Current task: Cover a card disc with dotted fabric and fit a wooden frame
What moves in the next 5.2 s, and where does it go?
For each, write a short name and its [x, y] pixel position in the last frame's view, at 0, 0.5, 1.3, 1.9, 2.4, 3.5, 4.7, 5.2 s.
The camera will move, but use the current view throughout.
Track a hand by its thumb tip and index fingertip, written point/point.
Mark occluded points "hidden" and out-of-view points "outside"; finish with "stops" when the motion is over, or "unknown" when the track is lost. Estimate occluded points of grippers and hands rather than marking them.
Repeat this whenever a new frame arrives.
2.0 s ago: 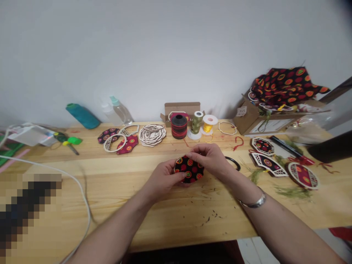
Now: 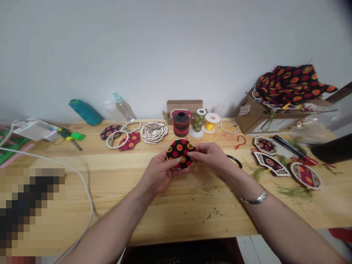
black dotted fabric-covered disc: [180, 154] [180, 153] [182, 152] [182, 153] [183, 154] [182, 154] [178, 154] [174, 149]
black-handled scissors: [233, 160] [233, 160] [233, 160] [233, 160] [233, 160] [233, 160] [233, 160] [215, 162]
left hand: [184, 159]/[183, 151] [183, 158]/[181, 151] [168, 146]/[176, 151] [180, 153]/[181, 153] [179, 153]/[179, 152] [187, 162]/[186, 158] [185, 161]/[183, 153] [181, 156]/[180, 151]
right hand: [186, 154]/[188, 158] [185, 156]/[191, 163] [188, 155]/[190, 160] [188, 155]/[192, 160] [188, 156]/[190, 161] [188, 157]/[191, 160] [195, 142]/[200, 157] [225, 167]/[219, 164]

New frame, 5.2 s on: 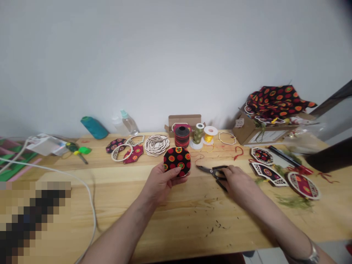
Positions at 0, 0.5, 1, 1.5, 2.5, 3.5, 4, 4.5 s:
black-handled scissors: [216, 173] [218, 159] [204, 168] [205, 168] stops
right hand: [226, 179]/[220, 175] [204, 164]/[208, 154] [198, 174]/[201, 165] [201, 173]/[205, 167] [200, 173]/[206, 167] [197, 172]/[205, 165] stops

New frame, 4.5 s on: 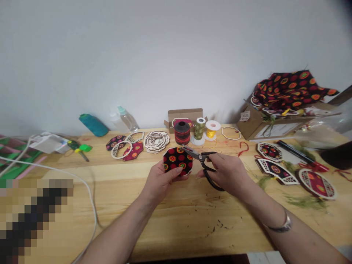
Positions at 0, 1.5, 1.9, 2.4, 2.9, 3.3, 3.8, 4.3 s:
black dotted fabric-covered disc: [178, 161] [177, 159] [179, 161] [180, 163] [184, 166] [187, 169] [180, 162] [184, 165]
black-handled scissors: [205, 163] [239, 147] [232, 148] [232, 148] [232, 151] stops
left hand: [183, 167]/[182, 158] [184, 165]/[183, 159] [185, 166]/[185, 160] [187, 170]/[186, 160] [190, 173]/[189, 163] [194, 175]/[192, 164] [187, 168]/[185, 159] [190, 173]/[189, 162]
right hand: [197, 169]/[208, 163] [237, 148]/[245, 152] [231, 149]/[236, 149] [230, 150]/[238, 148] [199, 156]/[197, 156] [197, 158]/[196, 159] [198, 228]/[205, 233] [199, 155]/[198, 164]

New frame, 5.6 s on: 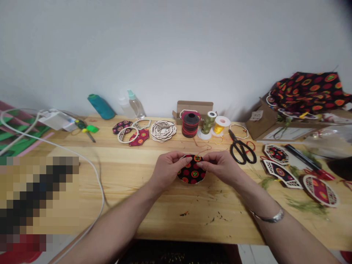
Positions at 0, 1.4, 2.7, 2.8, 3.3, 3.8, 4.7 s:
black dotted fabric-covered disc: [191, 169] [197, 159] [193, 161] [193, 161] [194, 158] [192, 155] [191, 157]
left hand: [194, 158]/[192, 157] [194, 156]/[195, 155] [195, 162]/[196, 155] [195, 162]/[196, 156] [199, 168]/[197, 155] [197, 166]/[194, 152] [196, 163]/[194, 154]
right hand: [197, 163]/[200, 169] [203, 155]/[206, 161] [202, 155]/[204, 162] [202, 155]/[204, 162] [205, 153]/[207, 161] [195, 159]/[201, 166] [195, 165]/[200, 169]

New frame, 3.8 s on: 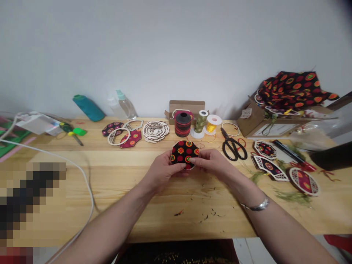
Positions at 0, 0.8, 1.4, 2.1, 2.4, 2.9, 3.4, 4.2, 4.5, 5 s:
black dotted fabric-covered disc: [185, 155] [184, 157] [177, 150] stops
black-handled scissors: [232, 146] [232, 146] [229, 143] [216, 147] [204, 155] [203, 154] [203, 154] [203, 154] [203, 153] [229, 137]
left hand: [190, 165]/[187, 152] [188, 162]/[187, 153] [183, 154]/[180, 146] stops
right hand: [188, 158]/[194, 166] [187, 164]/[193, 168] [230, 144]/[232, 147] [202, 155]/[206, 146] [194, 164]/[200, 153] [194, 164]/[200, 153] [197, 161]/[203, 155] [195, 161]/[202, 154] [195, 160]/[204, 156] [220, 137]/[229, 144]

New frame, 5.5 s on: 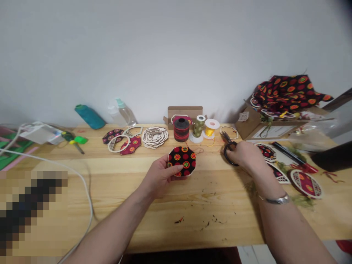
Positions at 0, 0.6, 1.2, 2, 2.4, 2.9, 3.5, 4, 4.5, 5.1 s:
black dotted fabric-covered disc: [182, 161] [185, 165] [192, 187] [194, 171] [194, 172] [194, 172] [187, 162] [188, 164] [185, 166] [187, 167]
left hand: [185, 165]/[184, 156] [185, 171]/[189, 161] [192, 190]/[198, 182] [186, 166]/[187, 165] [185, 166]/[184, 166] [181, 158]/[186, 165] [179, 159]/[178, 159] [180, 157]/[184, 158] [184, 162]/[184, 160] [183, 164]/[185, 161]
right hand: [226, 147]/[234, 151] [224, 143]/[228, 145] [191, 175]/[195, 178] [196, 159]/[197, 162] [195, 161]/[196, 164] [193, 164]/[193, 165] [193, 157]/[196, 165] [195, 161]/[196, 164] [195, 157]/[196, 167] [193, 165]/[197, 170]

